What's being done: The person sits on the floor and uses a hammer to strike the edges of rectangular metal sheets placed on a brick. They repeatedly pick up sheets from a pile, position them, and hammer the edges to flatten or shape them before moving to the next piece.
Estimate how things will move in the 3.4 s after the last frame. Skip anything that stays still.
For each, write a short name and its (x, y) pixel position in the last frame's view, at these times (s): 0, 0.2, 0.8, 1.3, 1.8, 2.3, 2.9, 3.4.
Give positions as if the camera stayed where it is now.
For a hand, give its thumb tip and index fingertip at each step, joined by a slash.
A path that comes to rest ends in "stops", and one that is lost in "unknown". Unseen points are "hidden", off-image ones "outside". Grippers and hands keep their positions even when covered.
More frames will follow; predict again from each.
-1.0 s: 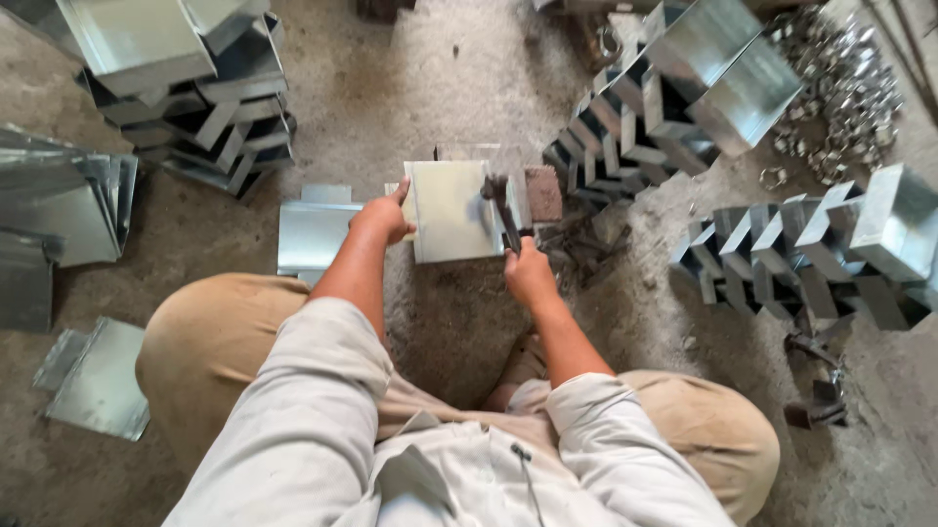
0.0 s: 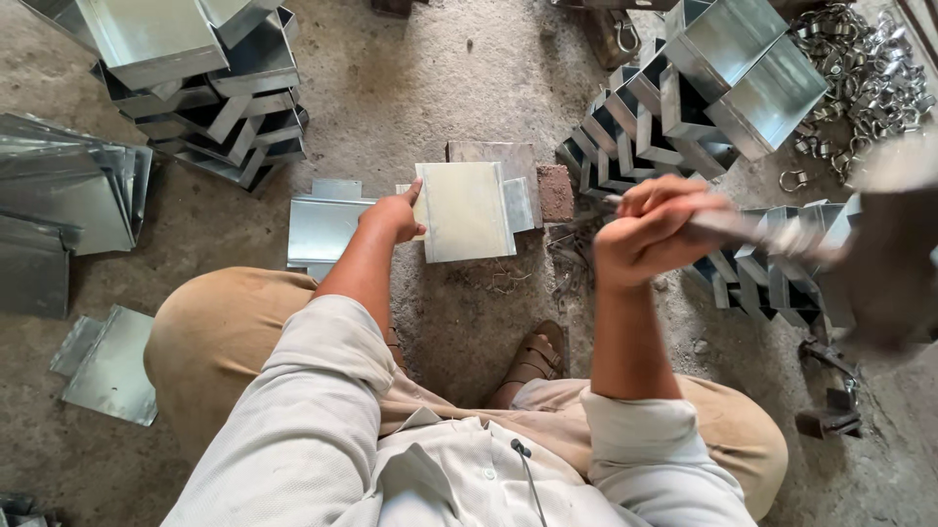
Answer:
dark metal hammer: (835, 246) (536, 187) (547, 180) (735, 194) (636, 102) (548, 155) (533, 183) (515, 203)
right hand: (643, 201)/(644, 197) (537, 223)/(529, 254) (544, 222)/(554, 206) (603, 192)/(602, 201) (593, 180)/(600, 173) (543, 214)/(552, 203) (538, 230)/(546, 218) (537, 250)/(550, 231)

